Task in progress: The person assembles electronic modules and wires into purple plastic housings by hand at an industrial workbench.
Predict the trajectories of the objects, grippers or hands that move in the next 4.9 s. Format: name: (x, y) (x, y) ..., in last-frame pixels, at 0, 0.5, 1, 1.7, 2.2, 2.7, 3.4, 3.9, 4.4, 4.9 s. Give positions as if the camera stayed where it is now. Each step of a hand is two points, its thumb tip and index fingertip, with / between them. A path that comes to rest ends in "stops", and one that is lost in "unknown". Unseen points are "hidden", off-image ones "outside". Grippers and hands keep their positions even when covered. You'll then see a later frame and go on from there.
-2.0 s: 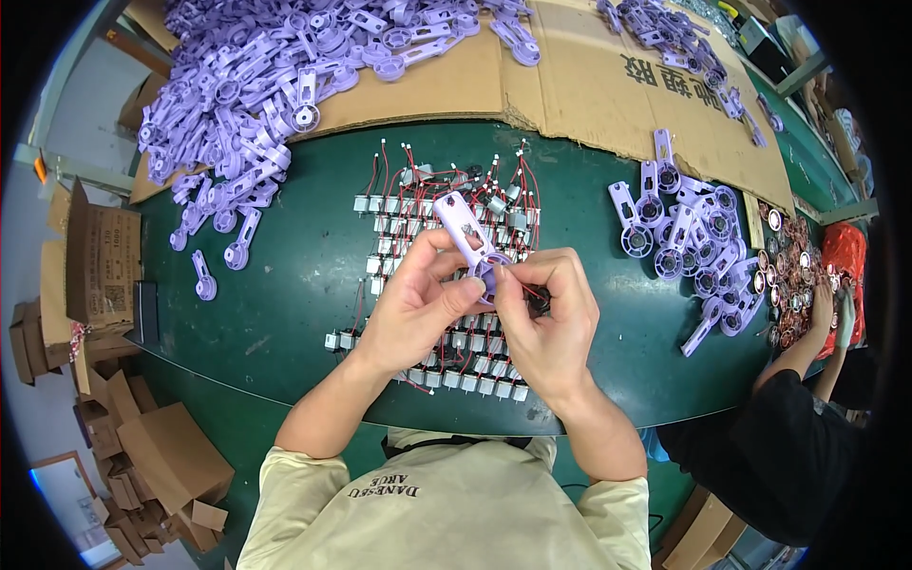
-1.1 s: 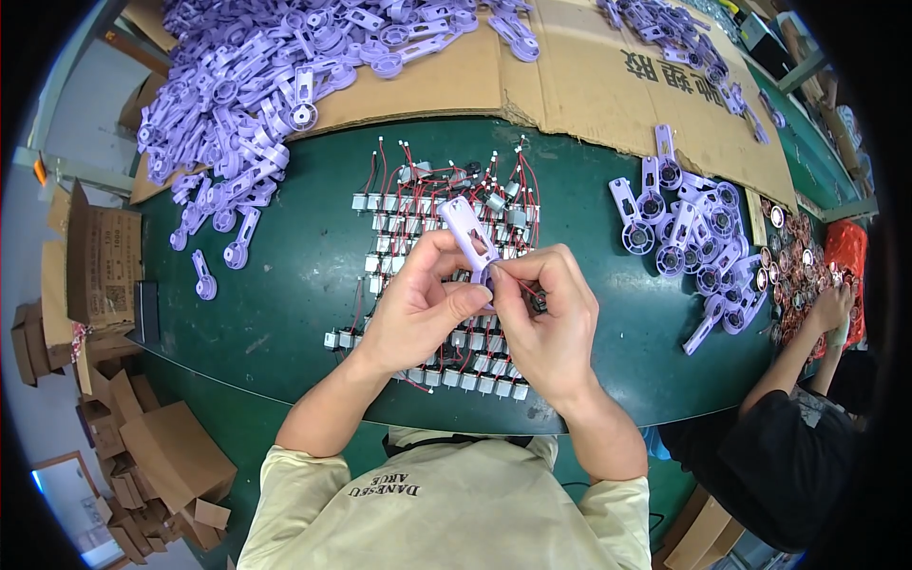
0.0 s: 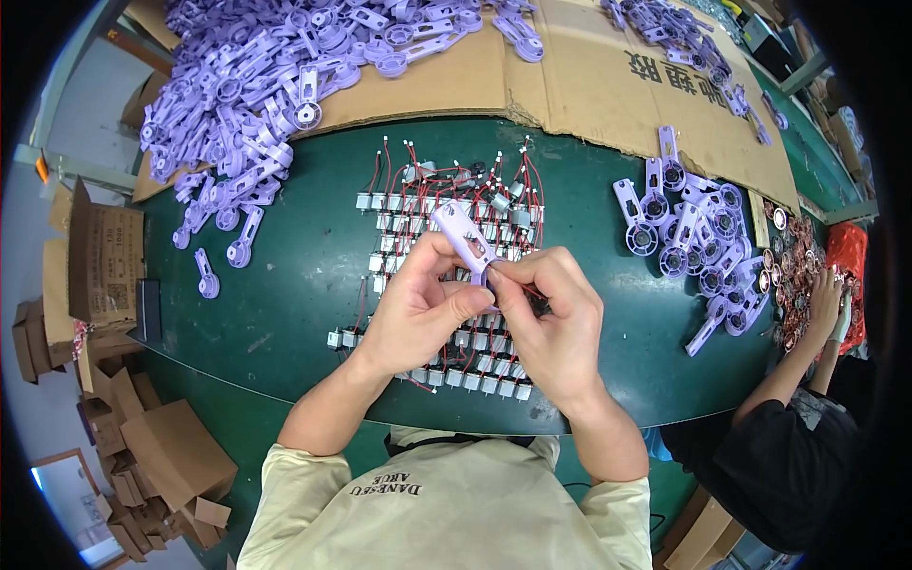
purple plastic housing: (469, 245) (475, 243) (457, 234) (438, 225) (484, 247) (457, 248) (492, 238) (494, 246) stops
small motor with red wires: (537, 301) (537, 303) (536, 283) (531, 279) (508, 276) (482, 271) (501, 276) (503, 280) (505, 277) hidden
left hand: (484, 295)/(478, 248) (487, 293)/(483, 247) (464, 268)/(455, 232) (452, 263)/(436, 222) (487, 297)/(480, 253) (481, 289)/(484, 237) (483, 293)/(490, 252) (486, 301)/(489, 264) (487, 298)/(488, 263) (496, 300)/(485, 264)
right hand: (501, 282)/(508, 273) (503, 279)/(514, 280) (505, 290)/(515, 257) (511, 294)/(523, 265) (502, 293)/(512, 263) (495, 294)/(497, 267) (507, 269)/(505, 246) stops

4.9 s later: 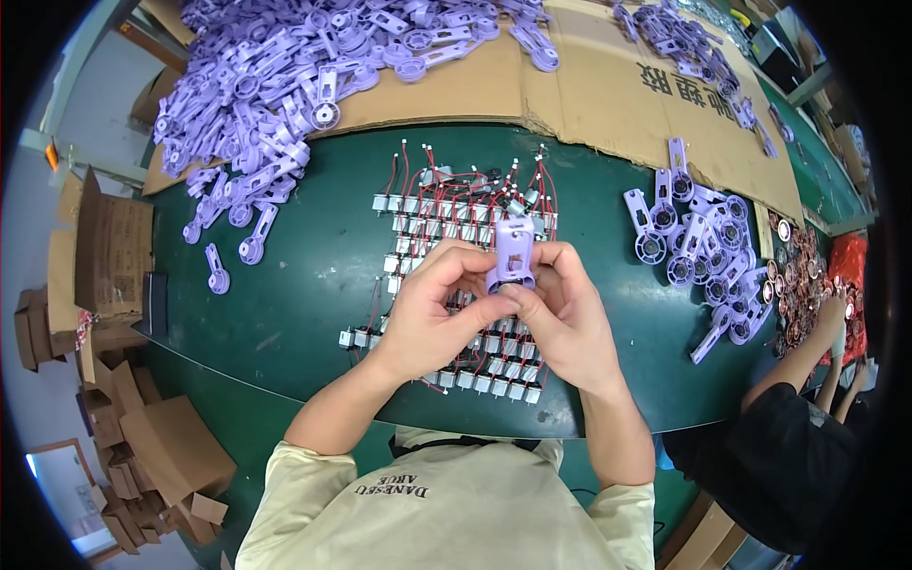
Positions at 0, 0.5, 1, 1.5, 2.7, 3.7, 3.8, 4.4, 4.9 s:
purple plastic housing: (513, 256) (628, 217) (654, 211) stops
purple plastic housing: (258, 235) (258, 235) (278, 234) (448, 201) (497, 236) (499, 243) (500, 242) (485, 234) (461, 219)
small motor with red wires: hidden hidden hidden hidden (566, 298) (560, 299) (561, 300) (547, 278) (537, 276)
left hand: (509, 305)/(498, 269) (414, 221)/(398, 190) (290, 253)/(277, 246) (455, 227)/(463, 205) (505, 278)/(500, 233) (515, 290)/(509, 243) (515, 290)/(509, 244) (490, 259)/(488, 233) (468, 236)/(463, 207)
right hand: (510, 286)/(520, 255) (632, 237)/(637, 232) (585, 261)/(591, 264) (556, 307)/(557, 308) (527, 279)/(540, 281) (527, 276)/(538, 271) (527, 276)/(538, 271) (524, 283)/(534, 250) (525, 291)/(540, 268)

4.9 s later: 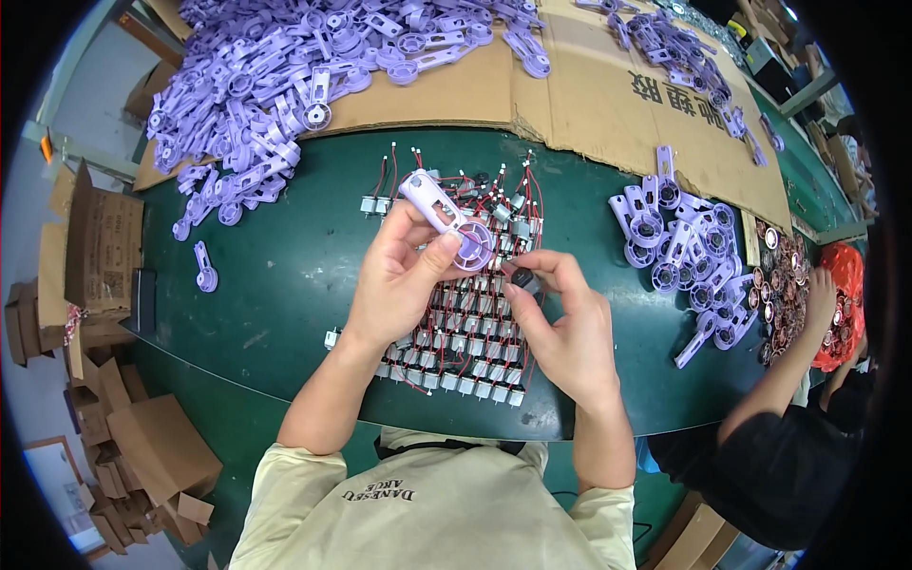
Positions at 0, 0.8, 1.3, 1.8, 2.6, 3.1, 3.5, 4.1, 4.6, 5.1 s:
purple plastic housing: (447, 221) (479, 235) (489, 242) (510, 238) (512, 251) (518, 243) (599, 189) (571, 170) stops
small motor with red wires: (522, 278) (492, 268) (498, 282) (520, 272) (523, 282) hidden hidden hidden hidden hidden
purple plastic housing: (205, 268) (205, 268) (205, 268) (205, 268) (205, 268) (205, 268) (194, 272) (397, 177) (488, 228) (493, 236)
small motor with red wires: hidden hidden hidden hidden hidden hidden hidden (529, 306) (553, 292) (549, 304)
left hand: (454, 238)/(450, 209) (493, 281)/(496, 244) (494, 282)/(500, 245) (494, 289)/(501, 252) (496, 296)/(502, 263) (512, 294)/(501, 267) (203, 268)/(181, 272) (408, 213)/(414, 185) (479, 261)/(489, 224) (491, 277)/(491, 235)
right hand: (510, 293)/(525, 270) (506, 292)/(515, 262) (511, 281)/(517, 257) (519, 270)/(524, 242) (523, 267)/(521, 248) (513, 280)/(520, 252) (622, 230)/(632, 214) (538, 288)/(539, 297) (517, 277)/(527, 267) (514, 284)/(528, 283)

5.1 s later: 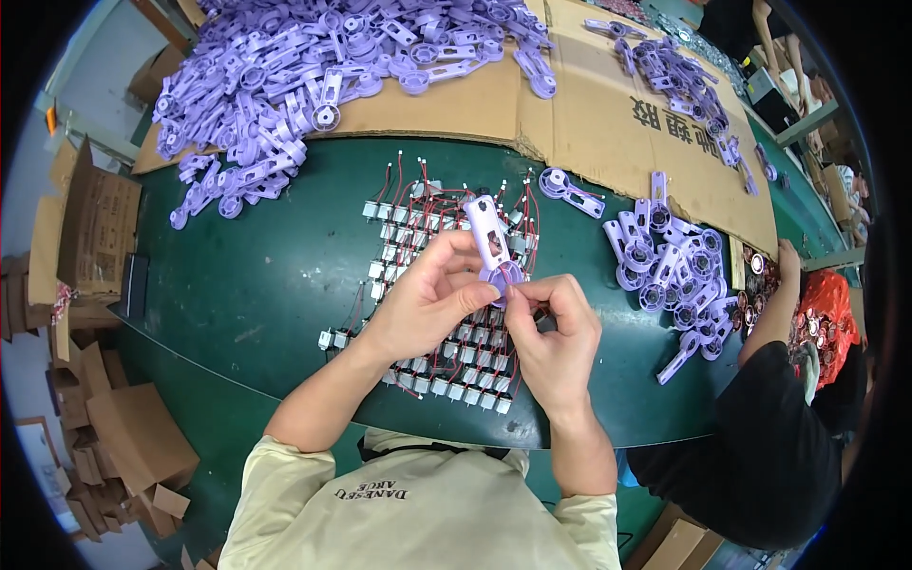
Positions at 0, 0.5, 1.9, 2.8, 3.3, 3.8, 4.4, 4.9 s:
purple plastic housing: (493, 248) (497, 256) (462, 232) (501, 251) (483, 254) (506, 254) stops
small motor with red wires: (543, 316) (547, 314) (536, 287) (511, 284) (488, 290) (509, 288) (516, 288) (508, 286)
left hand: (490, 288)/(492, 247) (498, 298)/(501, 260) (471, 261)/(466, 231) (489, 298)/(494, 268) (487, 295)/(496, 260) (488, 299)/(497, 265) (495, 306)/(501, 267) (486, 302)/(493, 264)
right hand: (511, 295)/(524, 296) (515, 291)/(526, 288) (521, 298)/(533, 270) (507, 300)/(523, 277) (502, 300)/(511, 270) (524, 282)/(524, 262) (512, 286)/(522, 261) (513, 284)/(513, 263)

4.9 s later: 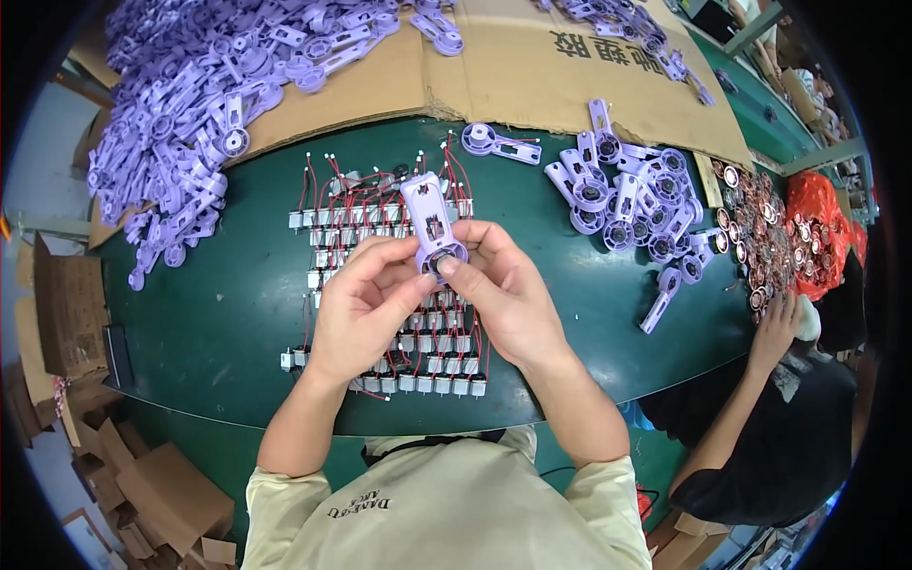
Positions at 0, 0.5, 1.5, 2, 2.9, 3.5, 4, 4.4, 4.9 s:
purple plastic housing: (433, 227) (427, 249) (451, 238) (504, 144) (536, 160) (557, 171) stops
bunch of purple plastic housings: hidden hidden (173, 227) (173, 227) (205, 209) (204, 228) stops
purple plastic housing: hidden hidden hidden hidden hidden hidden (143, 222) (110, 223) (273, 197)
small motor with red wires: hidden hidden hidden hidden hidden (476, 380) (489, 380) (508, 391) (619, 285)
left hand: (425, 286)/(423, 243) (435, 294)/(408, 274) (432, 293)/(427, 257) (339, 226)/(326, 188) (172, 218)/(170, 219) (156, 240)/(167, 217) (150, 237)/(136, 237) (123, 228)/(124, 228) (273, 221)/(298, 181)
right hand: (445, 261)/(443, 237) (430, 283)/(434, 252) (448, 270)/(446, 236) (504, 155)/(502, 125) (534, 199)/(532, 183) (539, 288)/(535, 268) (476, 387)/(494, 368) (500, 398)/(512, 379) (635, 269)/(625, 259)

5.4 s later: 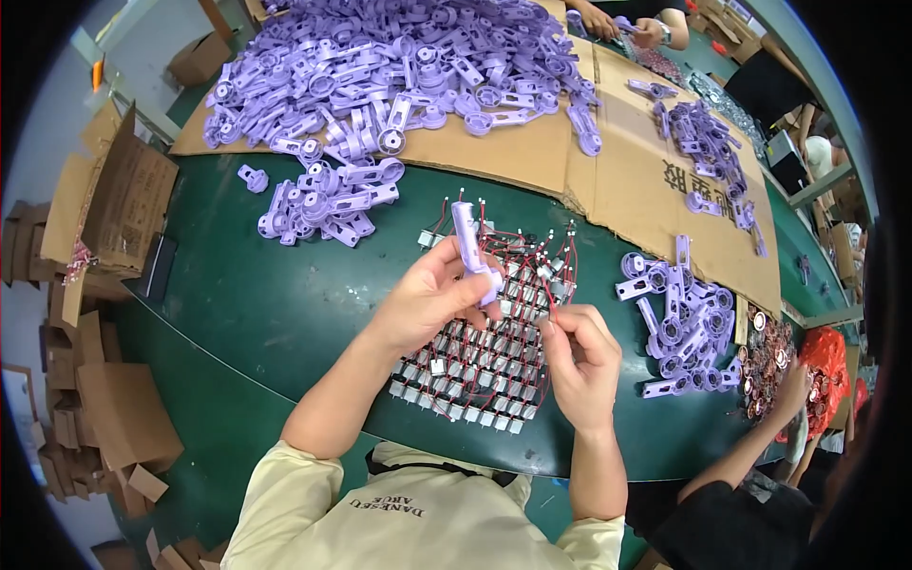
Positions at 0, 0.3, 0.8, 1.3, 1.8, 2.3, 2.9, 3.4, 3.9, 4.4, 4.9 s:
purple plastic housing: (475, 252) (507, 262) (509, 267) (507, 273) (514, 284) (521, 295) (524, 297) (496, 266) (516, 282) (518, 286) (510, 270)
small motor with red wires: (566, 346) (550, 359) (554, 354) (550, 351) (558, 347) (555, 348) (555, 348) (534, 337) (536, 320) (537, 316) (517, 302)
left hand: (484, 277)/(491, 256) (485, 270)/(507, 263) (487, 279)/(504, 267) (495, 289)/(501, 266) (508, 305)/(511, 282) (514, 317)/(520, 295) (517, 331)/(524, 299) (498, 295)/(493, 269) (508, 317)/(507, 264) (505, 323)/(514, 290) (509, 318)/(517, 282)
right hand: (544, 327)/(547, 323) (521, 336)/(526, 336) (528, 330)/(532, 330) (527, 332)/(533, 331) (534, 323)/(540, 315) (530, 327)/(539, 325) (528, 328)/(538, 328) (522, 344)/(530, 327) (530, 333)/(540, 304) (528, 331)/(548, 300) (534, 324)/(548, 299)

